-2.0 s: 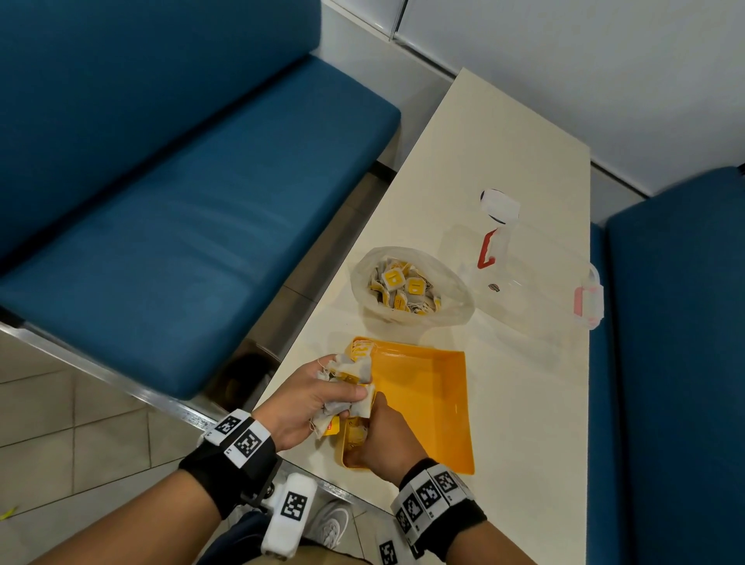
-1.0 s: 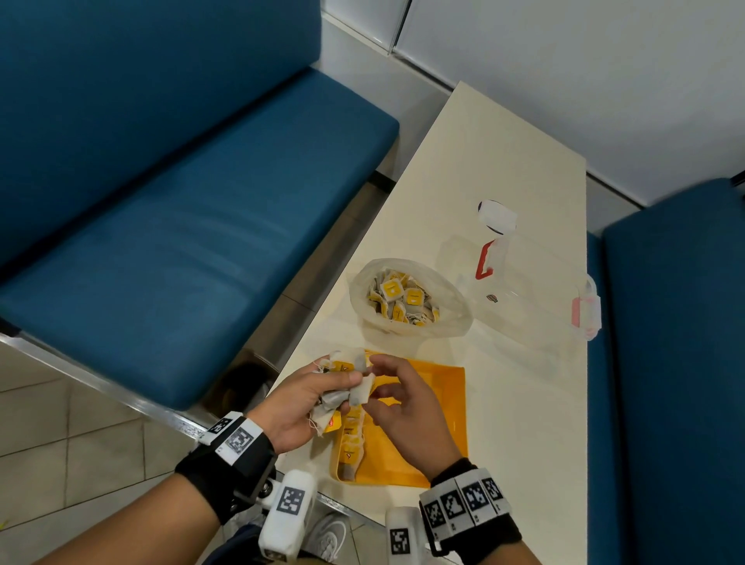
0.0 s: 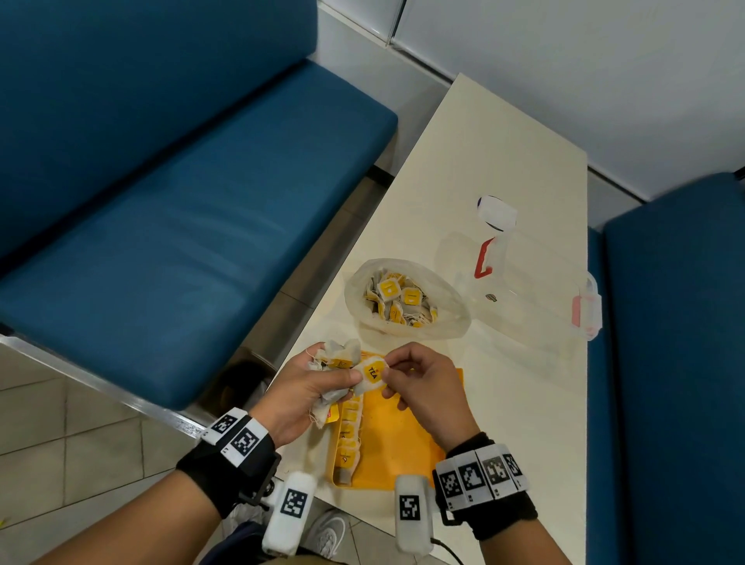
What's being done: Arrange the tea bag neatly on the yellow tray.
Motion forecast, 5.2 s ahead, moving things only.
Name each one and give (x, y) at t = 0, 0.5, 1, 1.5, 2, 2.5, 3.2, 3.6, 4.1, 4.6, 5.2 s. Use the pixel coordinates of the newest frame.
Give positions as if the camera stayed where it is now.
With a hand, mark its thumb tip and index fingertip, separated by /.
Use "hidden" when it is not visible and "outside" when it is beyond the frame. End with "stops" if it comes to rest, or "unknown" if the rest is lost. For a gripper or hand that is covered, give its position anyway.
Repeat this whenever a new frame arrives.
tea bag with yellow tag: hidden hidden hidden hidden hidden (344, 363) (362, 365) (389, 363) (384, 383) (379, 379) (377, 374)
left hand: (359, 379)/(355, 358) (344, 376)/(335, 359) (354, 392)/(338, 367) (356, 391)/(342, 370) (352, 386)/(341, 364) (361, 390)/(356, 368) (352, 337)/(361, 353) (335, 338)/(338, 346) (342, 347)/(345, 355) (346, 350)/(349, 357) (348, 350)/(352, 357)
right hand: (385, 371)/(387, 366) (399, 368)/(392, 369) (391, 364)/(387, 369) (388, 359)/(394, 365) (386, 356)/(392, 355) (355, 368)/(353, 362) (366, 365)/(352, 351) (396, 366)/(397, 363) (392, 385)/(387, 378) (388, 374)/(387, 371) (382, 374)/(383, 372)

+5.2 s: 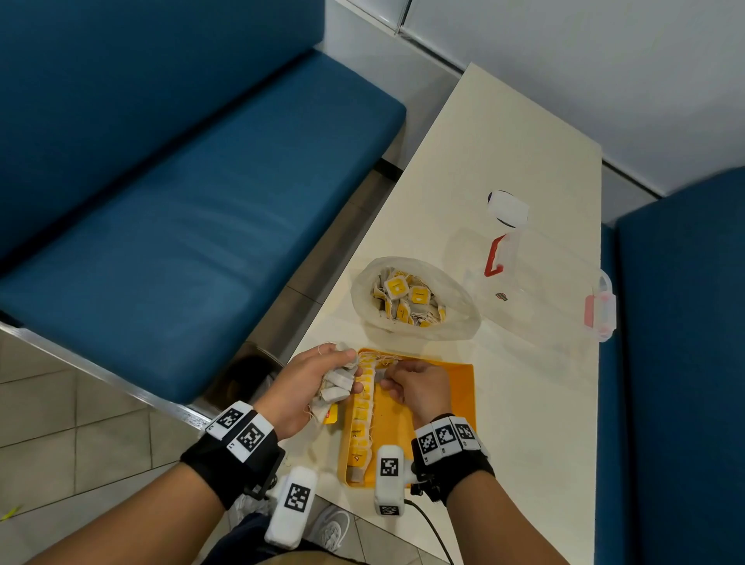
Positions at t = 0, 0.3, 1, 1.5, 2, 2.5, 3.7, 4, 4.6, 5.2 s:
bunch of tea bags: (335, 386) (334, 382) (345, 392) (335, 390) (324, 397) (329, 398) (331, 379) (339, 360) (340, 357) (328, 362)
tea bag with yellow tag: hidden hidden (363, 358) (401, 365) (394, 391) (384, 382) hidden hidden hidden (382, 379)
tea bag with yellow tag: hidden hidden hidden hidden hidden hidden (337, 404) (345, 383) (362, 376) (402, 387)
left hand: (354, 350)/(359, 357) (351, 343)/(357, 353) (356, 335)/(377, 366) (348, 342)/(366, 360) (357, 368)/(352, 369) (363, 399)/(353, 374) (347, 339)/(355, 350) (349, 328)/(353, 326) (347, 334)/(355, 326) (337, 339)/(344, 330)
right hand: (389, 374)/(389, 372) (404, 365)/(402, 358) (368, 360)/(367, 357) (412, 369)/(418, 366) (402, 385)/(405, 382) (391, 377)/(391, 374) (350, 400)/(348, 394) (344, 386)/(353, 393) (366, 375)/(372, 377) (412, 381)/(415, 377)

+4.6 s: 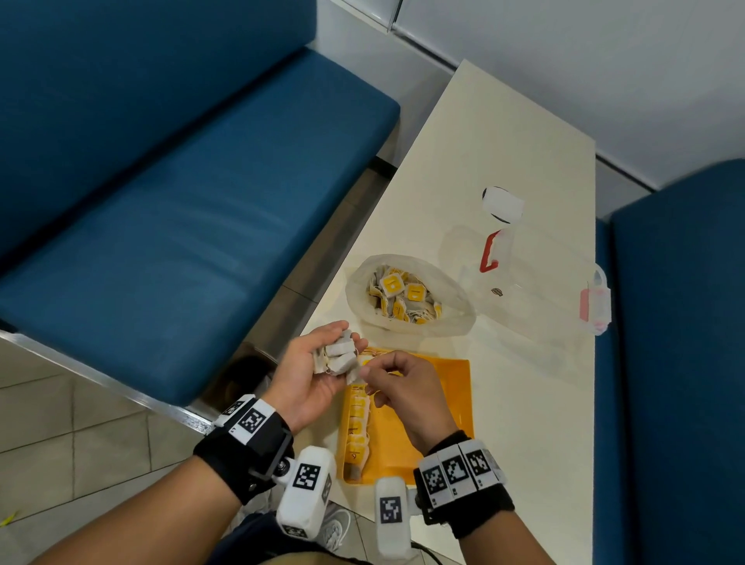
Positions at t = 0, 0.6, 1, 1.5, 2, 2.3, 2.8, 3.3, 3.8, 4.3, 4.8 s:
bunch of tea bags: (336, 355) (324, 361) (337, 380) (339, 380) (340, 380) (341, 375) (351, 353) (348, 345) (340, 350) (340, 354) (336, 355)
tea bag with yellow tag: (357, 373) (397, 383) (387, 392) (380, 387) (378, 384) (378, 385) (378, 385) (378, 385) (378, 385) hidden hidden
tea bag with yellow tag: hidden hidden hidden hidden hidden hidden (356, 365) (362, 361) (364, 368) (365, 375) (380, 369)
left hand: (342, 332)/(351, 324) (332, 337)/(340, 328) (345, 350)/(355, 341) (347, 350)/(355, 341) (348, 351)/(356, 341) (350, 345)/(357, 338) (359, 323)/(359, 324) (363, 334)/(353, 316) (355, 343)/(346, 324) (349, 341)/(337, 327) (345, 343)/(330, 329)
right hand: (363, 373)/(368, 374) (408, 378)/(412, 374) (396, 392)/(393, 382) (395, 384)/(387, 375) (390, 377)/(387, 373) (394, 372)/(399, 368) (349, 363)/(368, 348) (367, 362)/(375, 358) (377, 362)/(366, 358) (342, 380)/(354, 361) (375, 371)/(374, 368)

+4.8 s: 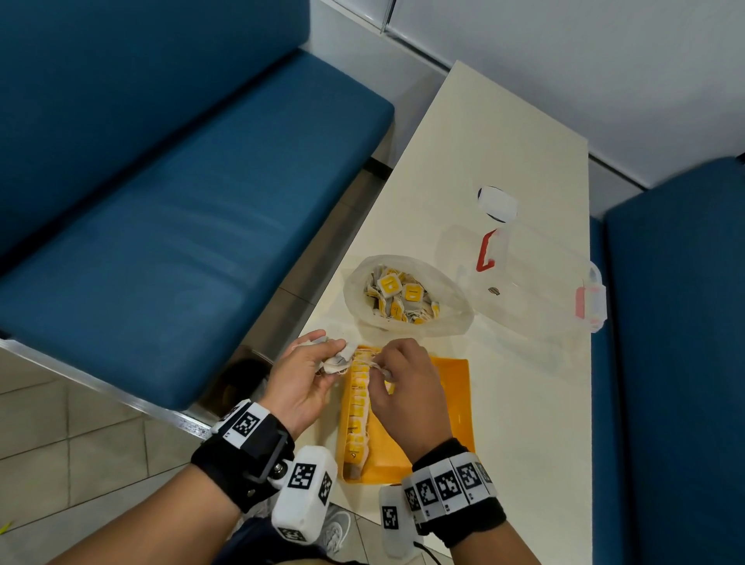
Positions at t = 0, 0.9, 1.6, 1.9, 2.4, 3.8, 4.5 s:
bunch of tea bags: (335, 356) (342, 361) (347, 368) (348, 367) (347, 372) (337, 373) (351, 380)
tea bag with yellow tag: (380, 369) (388, 392) (378, 394) (377, 400) stops
tea bag with yellow tag: hidden hidden hidden hidden (369, 367) (379, 385) (385, 381)
left hand: (344, 344)/(329, 330) (353, 350)/(338, 331) (359, 355)/(343, 337) (358, 354)/(343, 337) (352, 350)/(349, 343) (366, 374)/(373, 374) (389, 386)/(380, 383)
right hand: (374, 372)/(373, 369) (394, 393)/(394, 388) (384, 390)/(388, 386) (384, 381)/(389, 369) (371, 370)/(371, 363) (389, 382)/(385, 374) (390, 384)/(393, 381)

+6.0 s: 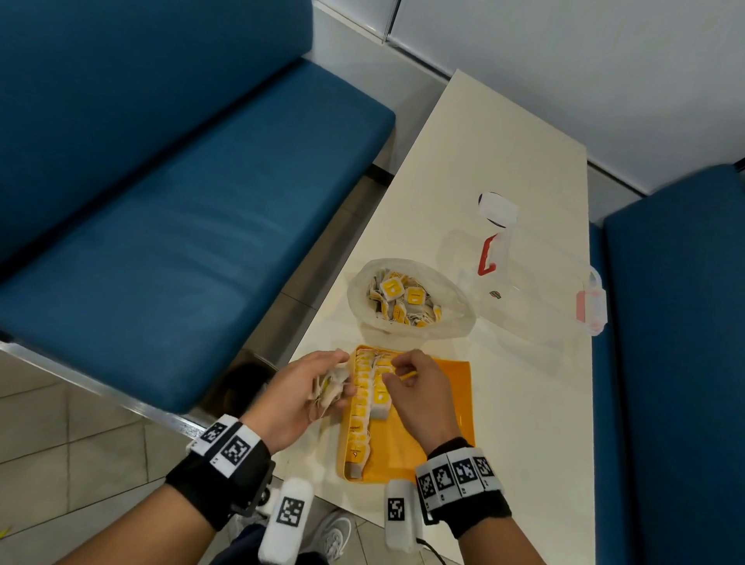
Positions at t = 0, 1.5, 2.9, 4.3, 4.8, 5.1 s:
bunch of tea bags: (332, 383) (335, 371) (344, 377) (321, 368) (325, 392) (326, 396)
tea bag with yellow tag: hidden (400, 388) (379, 412) stops
tea bag with yellow tag: hidden hidden hidden (401, 378) (390, 431) (381, 430)
left hand: (341, 355)/(353, 361) (350, 350)/(356, 349) (352, 357)/(364, 358) (352, 370)/(352, 365) (356, 400)/(345, 393) (358, 408)/(345, 396)
right hand: (386, 374)/(391, 365) (409, 388)/(417, 384) (382, 393)/(393, 387) (401, 379)/(408, 380) (400, 428)/(398, 419) (386, 423)/(390, 418)

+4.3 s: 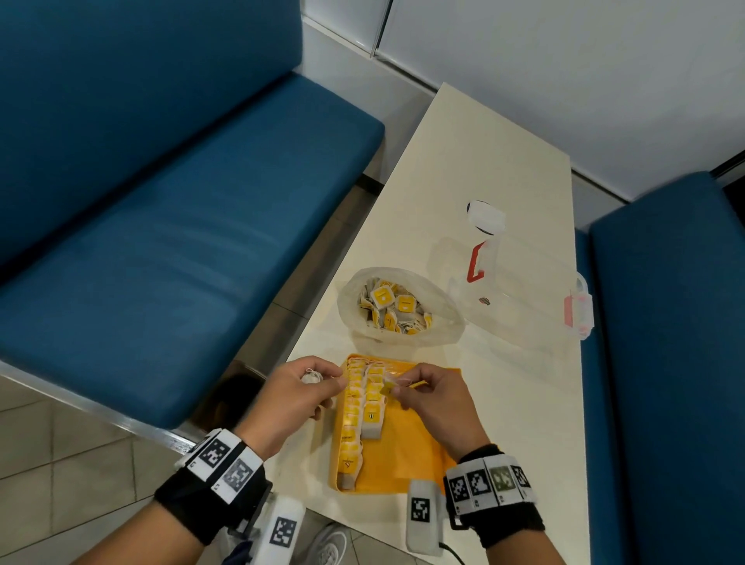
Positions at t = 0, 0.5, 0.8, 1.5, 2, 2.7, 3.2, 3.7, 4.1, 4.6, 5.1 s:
bunch of tea bags: (312, 377) (316, 402) (318, 406) (320, 405) hidden hidden hidden hidden hidden hidden hidden
tea bag with yellow tag: (392, 386) (382, 441) (374, 439) stops
tea bag with yellow tag: hidden hidden hidden hidden (323, 397) (339, 392) (343, 391) (365, 397) (368, 398) (368, 397) (382, 405)
left hand: (344, 379)/(343, 374) (348, 409)/(337, 403) (350, 418)/(337, 406) (350, 418)/(341, 401) (319, 349)/(349, 373) (345, 377)/(349, 368) (341, 377)/(346, 370) (320, 377)/(328, 367) (332, 383)/(345, 377) (368, 411)/(365, 400) (350, 387)/(346, 384)
right hand: (392, 387)/(399, 388) (392, 437)/(390, 427) (379, 432)/(383, 427) (374, 418)/(378, 414) (346, 396)/(345, 380) (348, 395)/(361, 379) (356, 399)/(364, 377) (379, 409)/(362, 396) (375, 398)/(379, 398) (368, 394)/(364, 393) (389, 402)/(389, 403)

